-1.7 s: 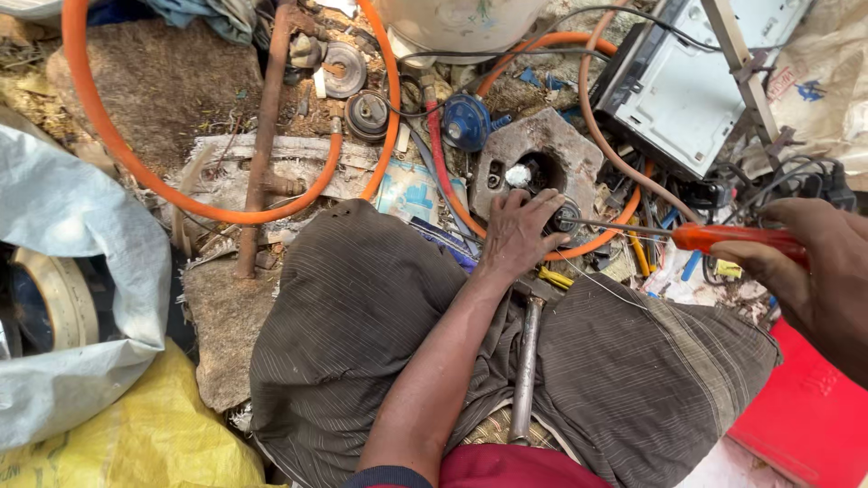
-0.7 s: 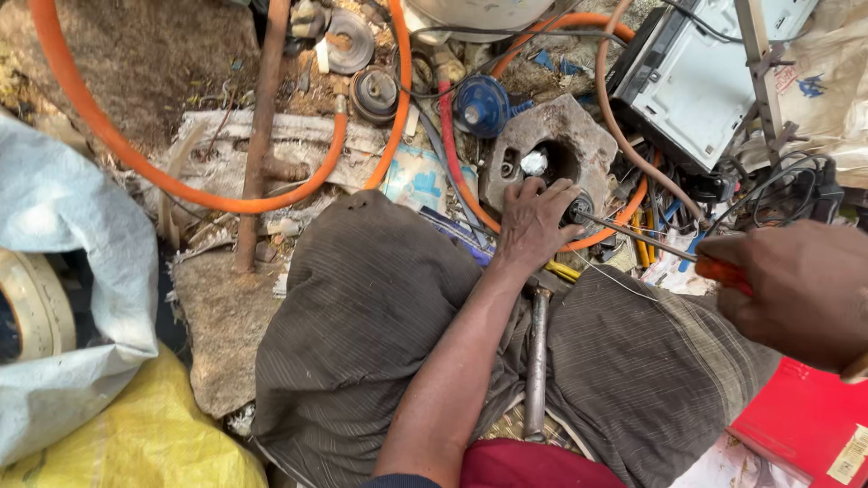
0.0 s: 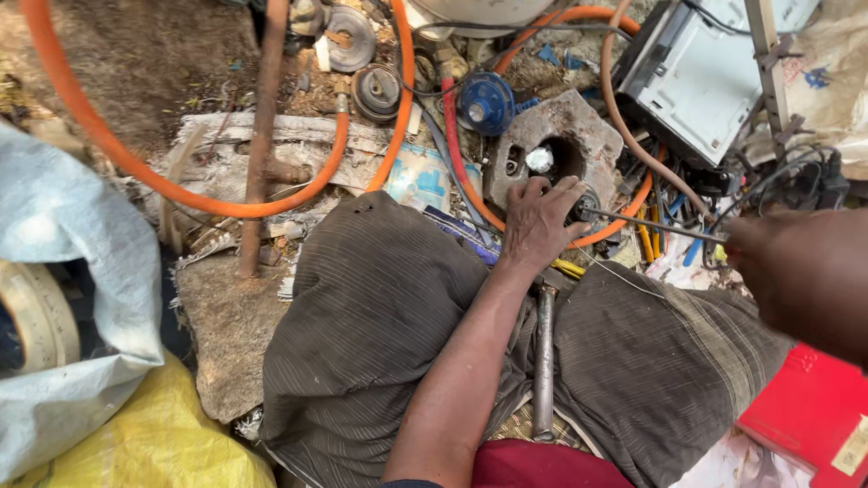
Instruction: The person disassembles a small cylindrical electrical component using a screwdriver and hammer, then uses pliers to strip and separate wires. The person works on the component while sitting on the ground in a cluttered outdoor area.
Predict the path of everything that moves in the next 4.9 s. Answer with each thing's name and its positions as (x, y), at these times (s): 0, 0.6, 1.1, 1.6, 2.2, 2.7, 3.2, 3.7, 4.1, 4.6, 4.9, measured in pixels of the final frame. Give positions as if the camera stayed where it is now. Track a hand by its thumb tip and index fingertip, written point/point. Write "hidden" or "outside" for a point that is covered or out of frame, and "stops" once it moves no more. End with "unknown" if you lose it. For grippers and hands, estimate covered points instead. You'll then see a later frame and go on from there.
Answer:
red-handled screwdriver: (708, 237) (715, 244) (704, 256) (718, 256) (723, 252) (715, 236) (706, 243) (736, 223) (701, 219) (684, 235) (701, 242)
right hand: (747, 266)/(726, 227) (745, 272)/(728, 236) (722, 273)/(727, 262) (720, 270)/(742, 280) (864, 241)/(794, 244) (828, 266)/(754, 276) (835, 261)/(758, 267) (692, 217)/(688, 195) (639, 204)/(650, 204) (632, 214)/(636, 206) (632, 217)/(642, 199)

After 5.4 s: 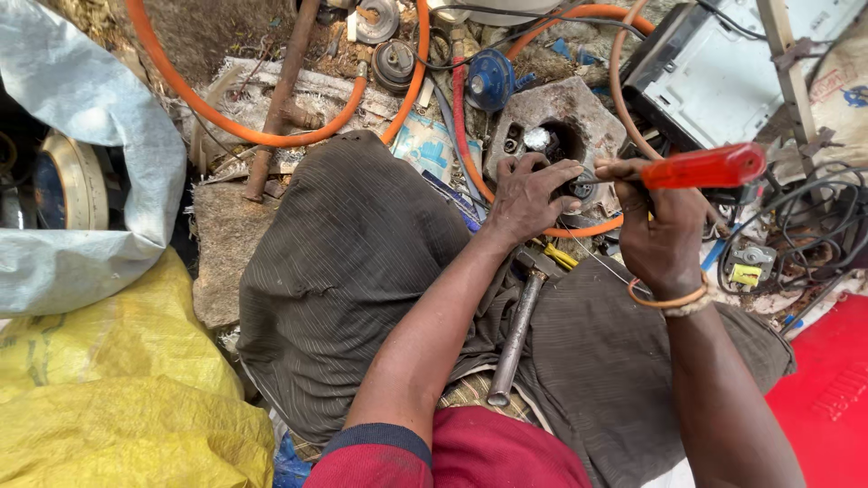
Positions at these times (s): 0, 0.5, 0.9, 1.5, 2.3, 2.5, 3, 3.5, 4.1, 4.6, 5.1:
red-handled screwdriver: (656, 175) (620, 220) (589, 250) stops
round metal disc assembly: (580, 186) (573, 181) (563, 176) (561, 171) (567, 177) (567, 177) (568, 182) (558, 185) (619, 214) (625, 236) (624, 210)
metal coil spring: hidden (572, 177) (561, 171) (558, 164) (540, 162) (360, 96) hidden hidden hidden hidden hidden
left hand: (578, 207)/(580, 169) (572, 189)/(575, 168) (565, 196)/(558, 155) (569, 184)/(554, 152) (514, 129)/(541, 119) (293, 89)/(331, 68) (558, 181)/(553, 146) (574, 212)/(564, 155) (639, 228)/(636, 206) (640, 251)/(642, 231) (615, 242)/(614, 219)
right hand: (619, 177)/(613, 173) (644, 227)/(636, 213) (590, 236)/(601, 212) (594, 231)/(601, 215) (606, 233)/(612, 214) (599, 230)/(606, 211) (635, 222)/(643, 212) (619, 205)/(613, 198) (663, 198)/(630, 193) (670, 227)/(641, 204) (665, 214)/(634, 193)

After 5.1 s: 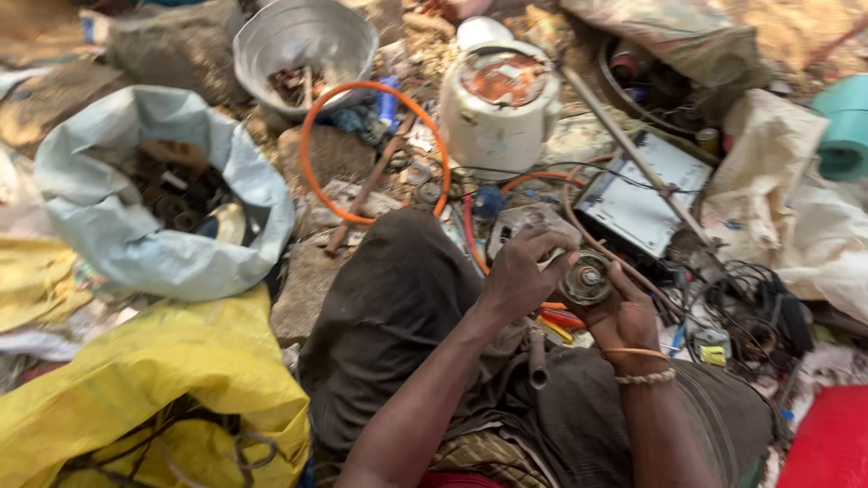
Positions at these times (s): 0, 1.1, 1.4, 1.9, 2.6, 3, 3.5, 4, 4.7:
metal-handled hammer: (537, 355) (544, 362) (545, 363) (601, 316) (623, 275) stops
blue gas regulator cover: (487, 202) (487, 202) (487, 202) (487, 202) (487, 202) (487, 202) (490, 203) (503, 202) (545, 339)
left hand: (570, 257)/(568, 247) (448, 189)/(437, 183) (457, 208)/(450, 201) (484, 288)/(481, 288) (552, 363)/(546, 355) (525, 377)/(522, 378) (497, 237)/(481, 211) (516, 230)/(488, 198) (457, 240)/(442, 240)
right hand: (611, 268)/(588, 259) (485, 283)/(475, 265) (539, 439)/(534, 388) (637, 302)/(635, 297) (796, 341)/(801, 316) (767, 318)/(764, 285) (574, 333)/(574, 316) (574, 318)/(577, 309) (524, 363)/(528, 361)

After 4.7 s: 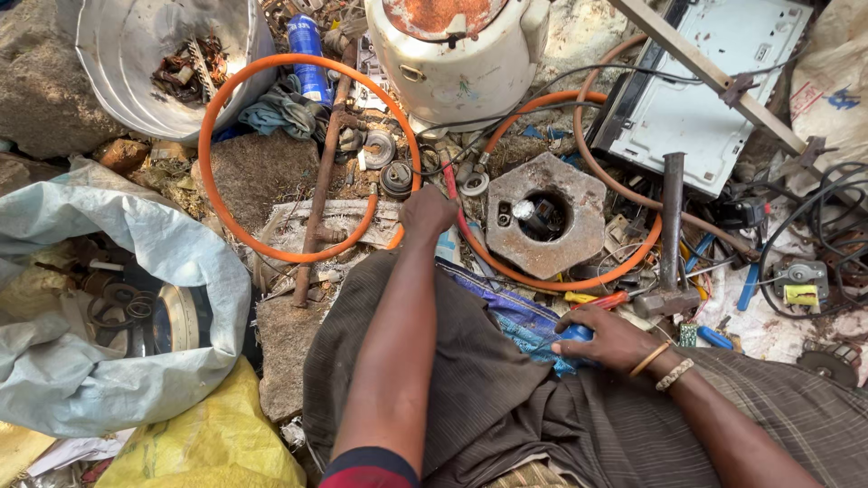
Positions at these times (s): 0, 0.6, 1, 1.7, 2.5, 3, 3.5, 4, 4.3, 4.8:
blue gas regulator cover: (574, 339) (722, 316) (742, 321) stops
gray metal valve fitting: hidden hidden hidden (655, 284) (688, 305) (586, 277) (424, 243) (463, 239) (460, 228) hidden
left hand: (455, 201)/(437, 203) (441, 187)/(420, 177) (461, 172)/(462, 173) (623, 285)/(627, 296) (692, 312)/(650, 305) (588, 271)/(595, 258) (399, 218)/(429, 227) (454, 216)/(467, 228) (483, 221)/(473, 217) (615, 257)/(632, 239)
right hand: (556, 350)/(562, 332) (694, 316)/(729, 288) (656, 294)/(673, 283) (658, 309)/(658, 251) (740, 289)/(686, 295) (624, 286)/(601, 256) (704, 238)/(713, 238) (632, 262)/(633, 231) (652, 250)/(648, 242) (653, 257)/(643, 256)

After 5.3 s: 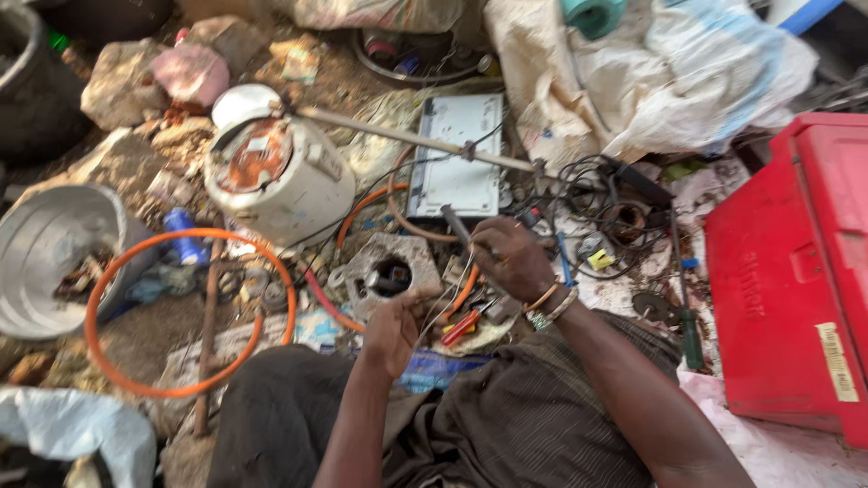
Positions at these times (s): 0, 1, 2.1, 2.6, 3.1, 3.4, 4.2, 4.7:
small copper coil component: hidden hidden hidden hidden hidden hidden (460, 277) (429, 290)
left hand: (410, 287)/(441, 288) outside unknown
right hand: (472, 255)/(476, 244) (512, 250)/(524, 253) (497, 271)/(502, 271) (507, 289)/(512, 289) (499, 291)/(501, 287) (502, 292)/(510, 287) (467, 255)/(469, 250) (450, 274)/(443, 273)

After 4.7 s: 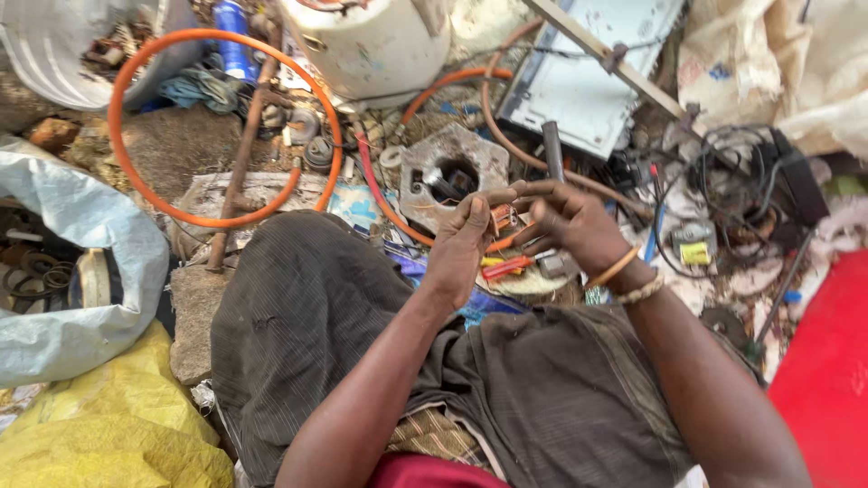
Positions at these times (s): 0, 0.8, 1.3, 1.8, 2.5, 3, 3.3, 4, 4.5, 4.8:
small copper coil component: (502, 216) (505, 215) (483, 214) (493, 221) (459, 203) (498, 226) (495, 225) (386, 169) (433, 196) (452, 211)
left hand: (483, 202)/(517, 201) (486, 222)/(478, 211) (469, 205)/(476, 193) (493, 236)/(483, 215) (469, 227)/(452, 179) (505, 258)/(498, 211) (505, 257)/(495, 206) (404, 183)/(383, 166) (434, 209)/(440, 184) (442, 213)/(458, 194)
right hand: (535, 208)/(523, 201) (514, 228)/(515, 199) (508, 227)/(499, 220) (514, 224)/(515, 212) (514, 248)/(504, 230) (516, 236)/(511, 220) (518, 232)/(515, 212) (581, 179)/(587, 173) (469, 212)/(464, 194) (461, 254)/(459, 252)

